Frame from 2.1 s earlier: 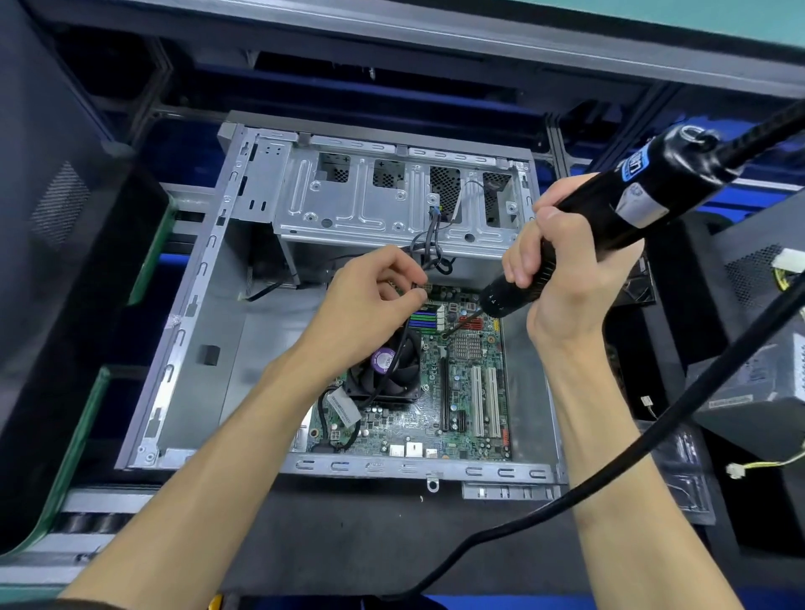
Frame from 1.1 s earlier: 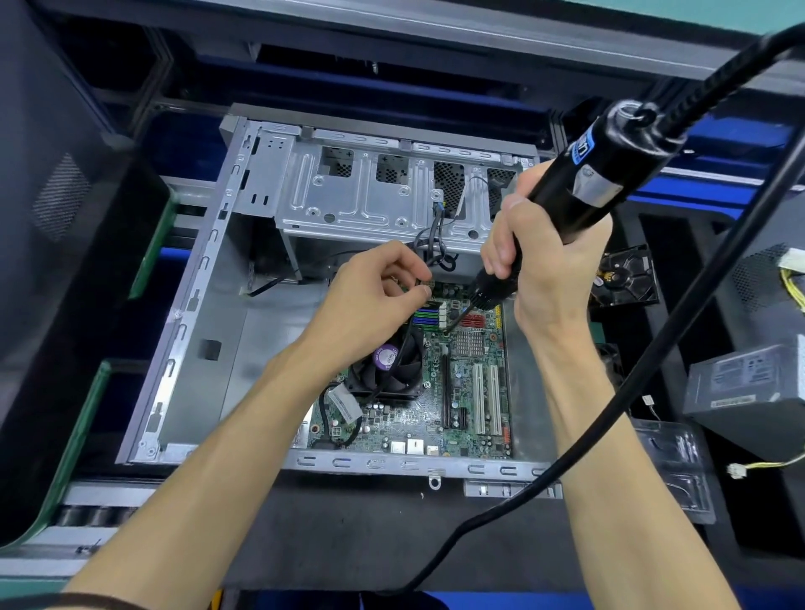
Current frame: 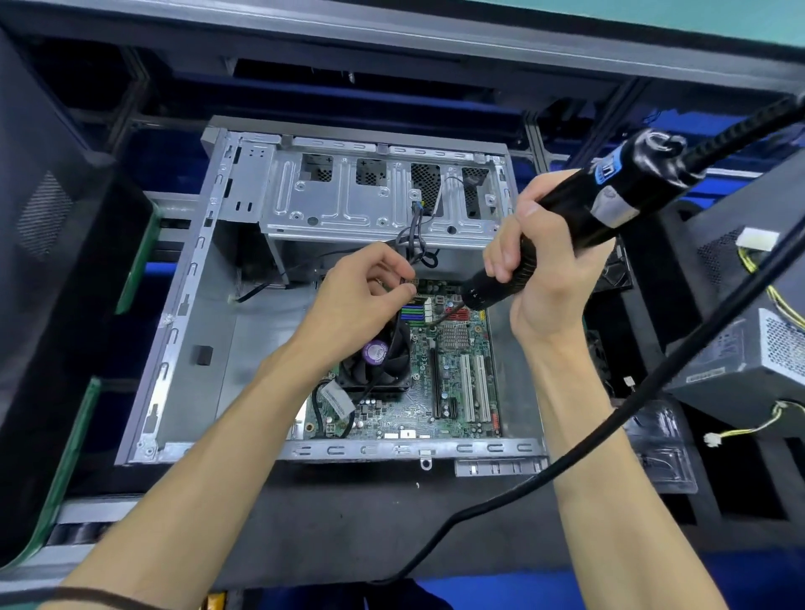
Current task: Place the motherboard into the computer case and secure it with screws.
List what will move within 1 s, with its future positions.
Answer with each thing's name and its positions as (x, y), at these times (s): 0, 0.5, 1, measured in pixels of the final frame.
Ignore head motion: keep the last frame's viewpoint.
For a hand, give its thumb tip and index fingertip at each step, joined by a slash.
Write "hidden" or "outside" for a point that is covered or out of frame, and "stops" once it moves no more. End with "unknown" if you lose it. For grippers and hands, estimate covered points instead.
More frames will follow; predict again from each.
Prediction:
black internal case cable: (409, 262) (393, 266) (384, 269)

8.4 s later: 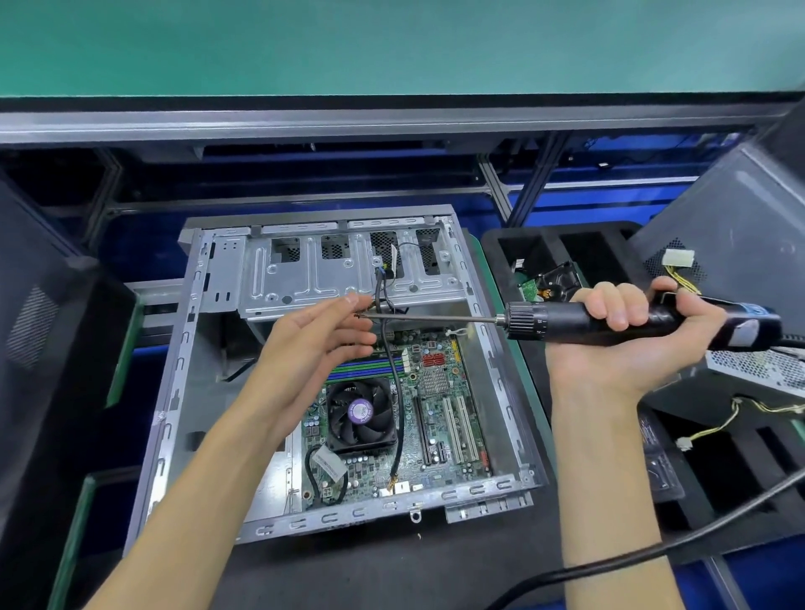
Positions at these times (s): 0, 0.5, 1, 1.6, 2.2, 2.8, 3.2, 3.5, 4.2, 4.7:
black electric screwdriver: hidden hidden (677, 346) (632, 351) (604, 332) (566, 338) (556, 352) (547, 358) (530, 366) (518, 367)
black internal case cable: (387, 352) (387, 352) (377, 329) (374, 334) (380, 336) (381, 350) (381, 358) stops
small screw: hidden hidden (406, 321) (389, 361) (397, 391) (401, 421) (402, 449) (399, 466) (397, 475) (395, 475)

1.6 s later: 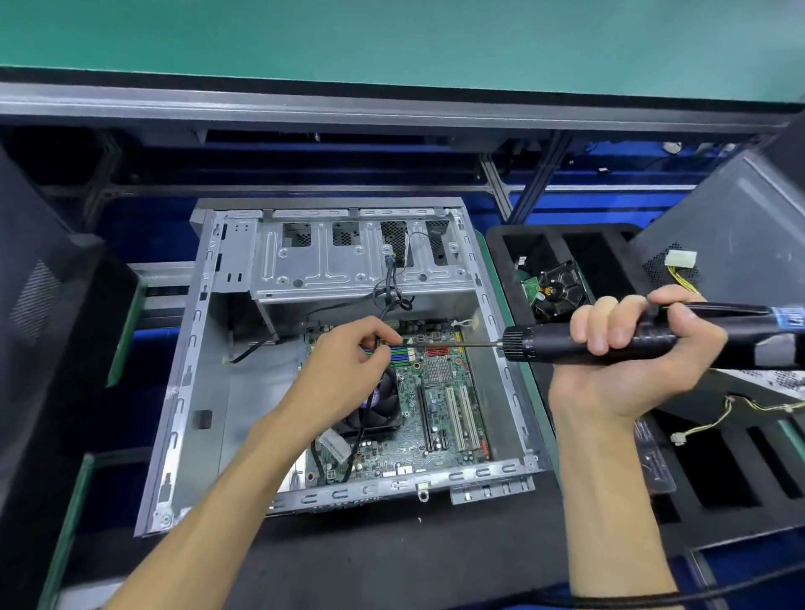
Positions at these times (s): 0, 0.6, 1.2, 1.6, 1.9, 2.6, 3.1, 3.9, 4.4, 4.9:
black electric screwdriver: (642, 340) (618, 318) (582, 324) (574, 335) (564, 341) (545, 350) (534, 350) (524, 345) (500, 339) (511, 336)
black internal case cable: (381, 322) (387, 324) (388, 339) (388, 346) stops
small screw: (402, 345) (413, 372) (416, 400) (419, 426) (415, 443) (411, 451) (411, 451) (409, 451) (404, 446) (412, 454)
left hand: (384, 347)/(401, 347) (399, 354)/(412, 358) (399, 373)/(410, 376) (401, 384)/(414, 384) stops
right hand: (654, 309)/(649, 305) (587, 299)/(581, 293) (546, 312)/(541, 303) (539, 338)/(529, 330) (524, 347)/(516, 337) (504, 362)/(497, 352) (485, 363)/(479, 350) (471, 362)/(467, 353) (511, 318)/(441, 340) (521, 316)/(441, 317)

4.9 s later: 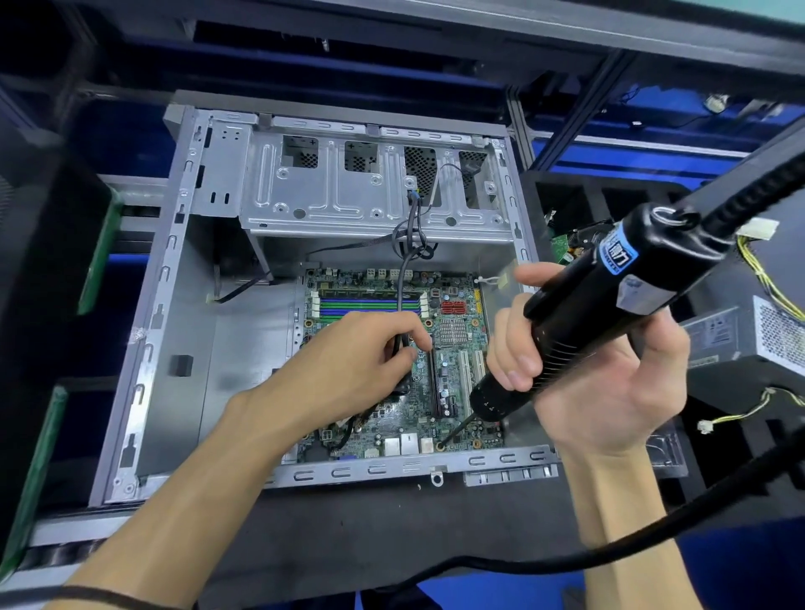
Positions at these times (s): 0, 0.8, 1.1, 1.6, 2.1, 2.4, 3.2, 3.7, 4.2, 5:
black electric screwdriver: (591, 308) (616, 324) (600, 321) (598, 321) (589, 335) (581, 331) hidden hidden hidden hidden
left hand: (413, 350)/(428, 350) (412, 349)/(427, 352) (412, 349)/(426, 350) (412, 348)/(426, 349) (408, 349)/(425, 349) (410, 348)/(426, 353) (437, 341)/(444, 330) unknown
right hand: (612, 283)/(492, 274) (532, 329)/(530, 331) (663, 277)/(499, 322) (665, 281)/(517, 334) (541, 311)/(507, 360) (526, 311)/(474, 342) unknown

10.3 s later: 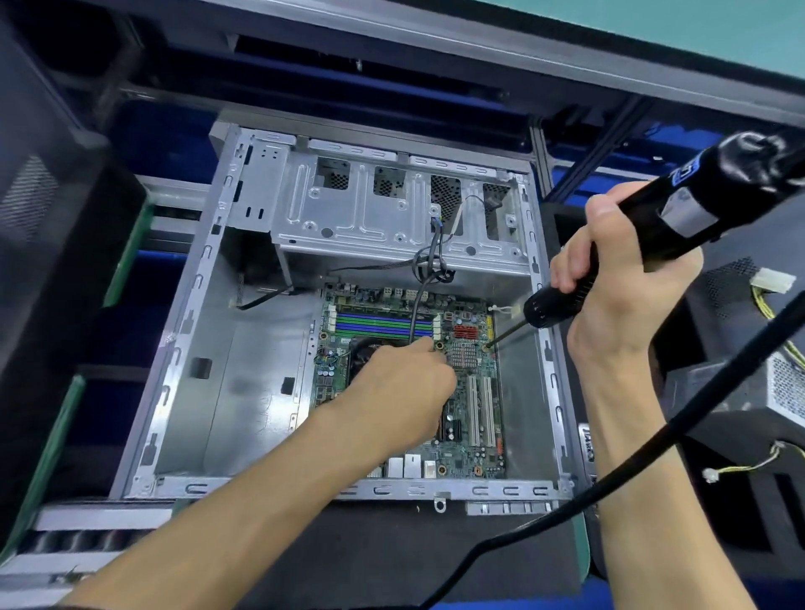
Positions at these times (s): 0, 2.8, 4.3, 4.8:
black electric screwdriver: (648, 226) hidden hidden (630, 229)

